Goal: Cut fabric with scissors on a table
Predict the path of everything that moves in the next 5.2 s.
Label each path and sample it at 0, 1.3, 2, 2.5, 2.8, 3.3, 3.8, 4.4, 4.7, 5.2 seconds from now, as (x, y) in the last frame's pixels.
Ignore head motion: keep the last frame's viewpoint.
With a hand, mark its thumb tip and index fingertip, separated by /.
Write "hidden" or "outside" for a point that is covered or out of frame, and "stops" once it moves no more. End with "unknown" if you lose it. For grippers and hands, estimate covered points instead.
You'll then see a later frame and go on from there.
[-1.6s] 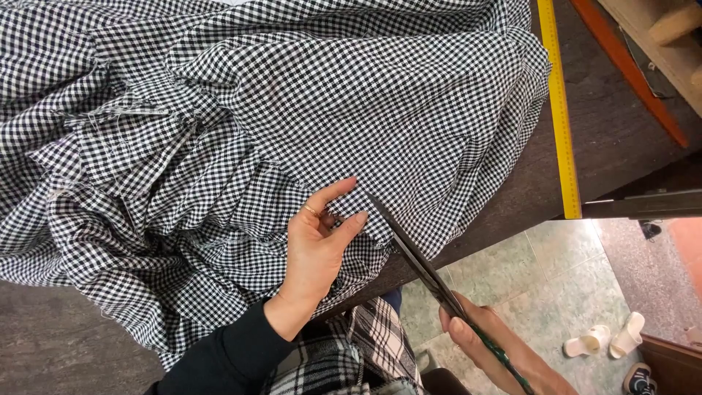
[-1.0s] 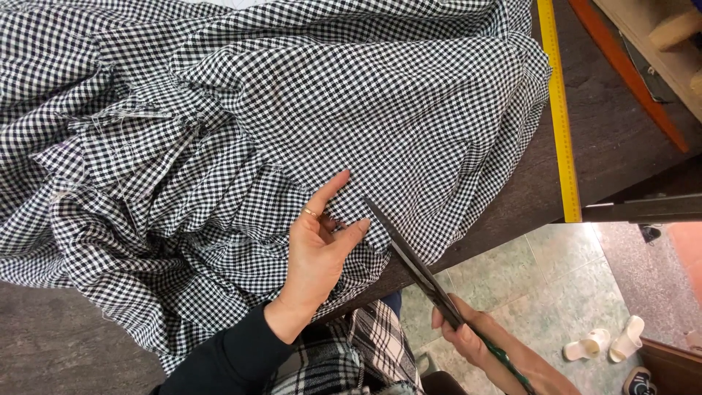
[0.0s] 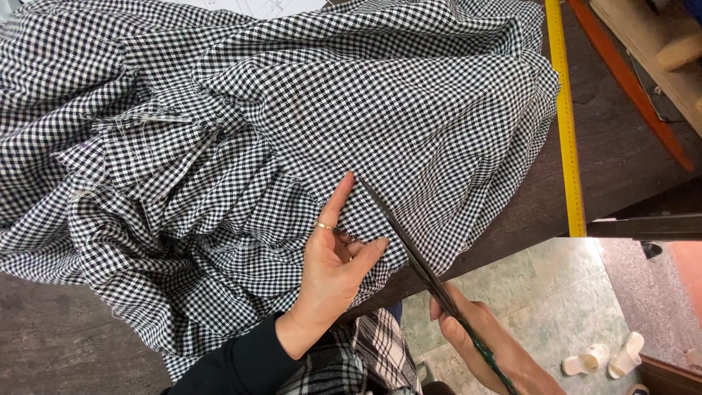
large scissors with green handles: (432, 283) (435, 288) (431, 280) (421, 269) (420, 271) (424, 272) (423, 271) (422, 276) (414, 273) (410, 264)
black and white gingham fabric: (267, 159) (265, 158) (264, 162) (261, 162) (260, 163) (262, 161) (260, 162) (257, 167) stops
left hand: (384, 240)/(350, 178) (364, 215)/(345, 168) (362, 221)/(337, 166) (366, 227)/(330, 165) (369, 228)/(332, 168) (375, 230)/(336, 170) (372, 230)/(337, 171) (334, 188)/(335, 164) (339, 198)/(324, 152) (340, 206)/(316, 154)
right hand: (443, 310)/(432, 327) (444, 317)/(426, 327) (449, 314)/(418, 304) (431, 300)/(411, 297) (427, 296)/(417, 311) (434, 304)/(407, 299) (429, 300)/(411, 311) (435, 309)/(413, 315) (429, 297)/(407, 310) (424, 292)/(406, 304)

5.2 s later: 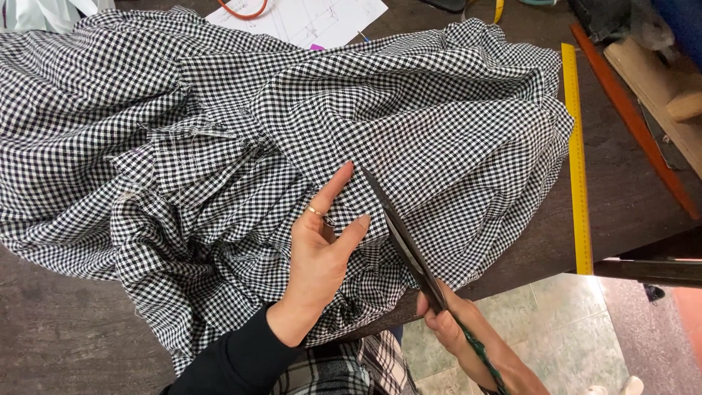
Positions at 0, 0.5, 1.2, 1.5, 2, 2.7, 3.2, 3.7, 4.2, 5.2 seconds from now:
large scissors with green handles: (424, 280) (426, 280) (429, 283) (429, 284) (423, 282) (444, 275) (446, 278) (447, 284) (445, 285) (438, 283)
left hand: (366, 218)/(347, 167) (366, 219)/(346, 167) (369, 222)/(350, 170) (371, 224)/(350, 170) (356, 219)/(340, 165) (375, 201)/(370, 160) (377, 206)/(363, 158) (376, 210)/(363, 163) (376, 214)/(361, 167) (383, 236)/(365, 182)
right hand: (439, 308)/(418, 320) (436, 307)/(418, 320) (431, 308)/(423, 331) (437, 327)/(424, 284) (437, 310)/(411, 315) (460, 307)/(431, 313) (459, 315)/(435, 316) (453, 312)/(441, 330) (455, 315)/(437, 333) (455, 303)/(426, 320)

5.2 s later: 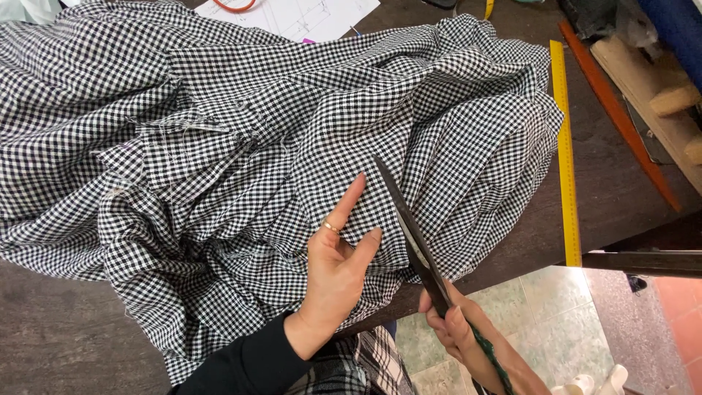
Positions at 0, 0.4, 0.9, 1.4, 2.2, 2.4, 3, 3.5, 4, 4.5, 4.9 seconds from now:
large scissors with green handles: (431, 280) (433, 282) (435, 282) (435, 284) (435, 275) (452, 286) (485, 311) (457, 290) (435, 286) (450, 301) (434, 288)
black and white gingham fabric: (281, 170) (282, 170) (283, 171) (283, 172) (284, 176) (284, 176) (290, 167) (290, 158) (273, 167) (279, 167) (280, 167)
left hand: (375, 234)/(357, 179) (385, 242)/(357, 187) (388, 243)/(360, 187) (387, 245)/(359, 190) (390, 267)/(371, 211) (399, 290)/(393, 232) (336, 193)/(324, 173) (270, 141)/(270, 141) (304, 239)/(285, 193) (347, 225)/(359, 169) (359, 205)/(326, 147)
right hand: (448, 299)/(419, 317) (451, 302)/(421, 313) (446, 299)/(426, 321) (442, 300)/(425, 325) (450, 288)/(417, 304) (470, 308)/(439, 318) (504, 334)/(464, 334) (474, 311)/(442, 322) (450, 317)/(426, 322) (457, 316)/(437, 332) (446, 319)/(421, 314)

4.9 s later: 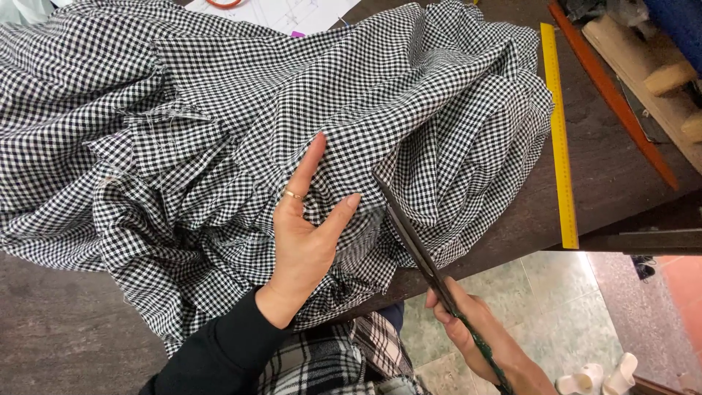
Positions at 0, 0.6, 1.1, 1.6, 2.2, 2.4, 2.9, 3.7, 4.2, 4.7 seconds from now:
large scissors with green handles: (434, 279) (438, 276) (440, 263) (444, 268) (444, 268) (445, 270) (447, 275) stops
left hand: (354, 196)/(320, 140) (362, 185)/(325, 105) (360, 192)/(314, 106) (359, 195)/(309, 105) (362, 197)/(313, 108) (363, 199)/(311, 111) (368, 204)/(320, 116) (367, 198)/(321, 123) (371, 199)/(325, 124) (378, 211)/(339, 134)
right hand: (447, 308)/(423, 305) (466, 319)/(416, 298) (466, 304)/(418, 281) (479, 308)/(423, 290) (467, 309)/(427, 292) (462, 307)/(429, 301) (455, 306)/(432, 306) (462, 312)/(436, 310) (453, 304)/(440, 310) (469, 307)/(431, 302)

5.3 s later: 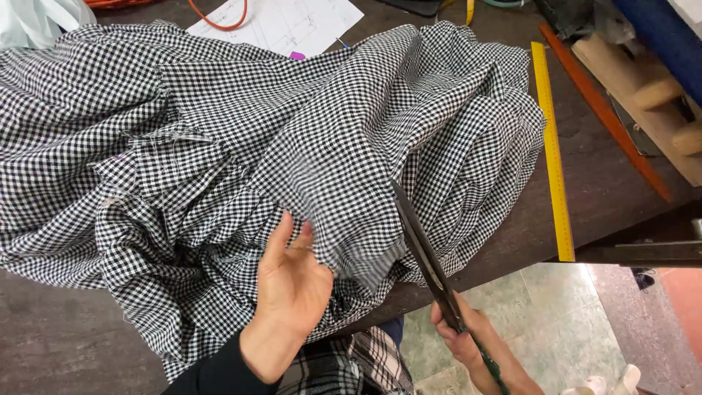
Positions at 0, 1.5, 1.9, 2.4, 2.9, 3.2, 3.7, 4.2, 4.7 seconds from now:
large scissors with green handles: (443, 294) (452, 287) (452, 288) (459, 293) (456, 290) (457, 292) (464, 298) stops
black and white gingham fabric: (274, 179) (277, 180) (279, 183) (279, 183) (287, 184) (306, 181) stops
left hand: (288, 214)/(310, 218) (389, 224)/(398, 205) (409, 217)/(406, 196) (417, 225)/(410, 199) (416, 221)/(414, 200) (417, 219)/(403, 181) (420, 225)/(414, 199) stops
right hand: (460, 324)/(429, 324) (473, 324)/(433, 309) (463, 325)/(434, 315) (478, 324)/(442, 320) (463, 308)/(444, 319) (474, 328)/(444, 325) (491, 337)/(443, 325) (476, 334)/(446, 328) (472, 332)/(447, 332)

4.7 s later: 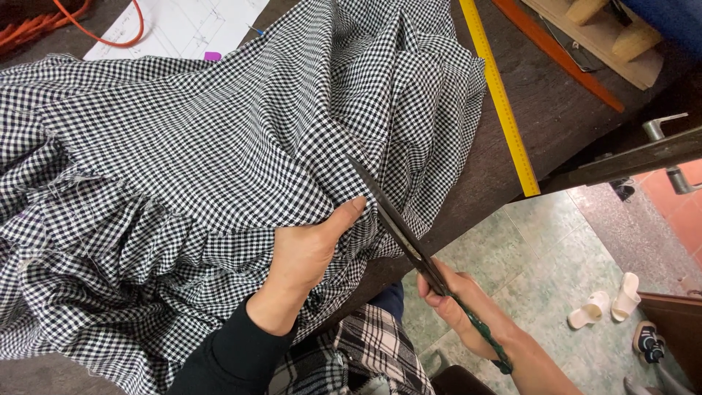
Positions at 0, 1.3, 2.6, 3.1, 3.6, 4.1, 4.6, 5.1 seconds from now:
large scissors with green handles: (424, 264) (422, 267) (415, 252) (414, 246) (417, 246) (420, 258) (398, 240) (386, 228)
left hand: (363, 204)/(348, 178) (362, 211)/(352, 185) (368, 224)/(357, 200) (259, 162)/(275, 155) (311, 152)/(315, 148) (327, 164)/(300, 141) (330, 177)/(299, 152) (331, 182)/(310, 161)
right hand: (437, 295)/(420, 299) (437, 294)/(416, 298) (418, 261)/(413, 276) (415, 270)/(412, 280) (419, 270)/(419, 281) (423, 282)/(420, 291) (408, 270)/(392, 270) (396, 253)/(378, 250)

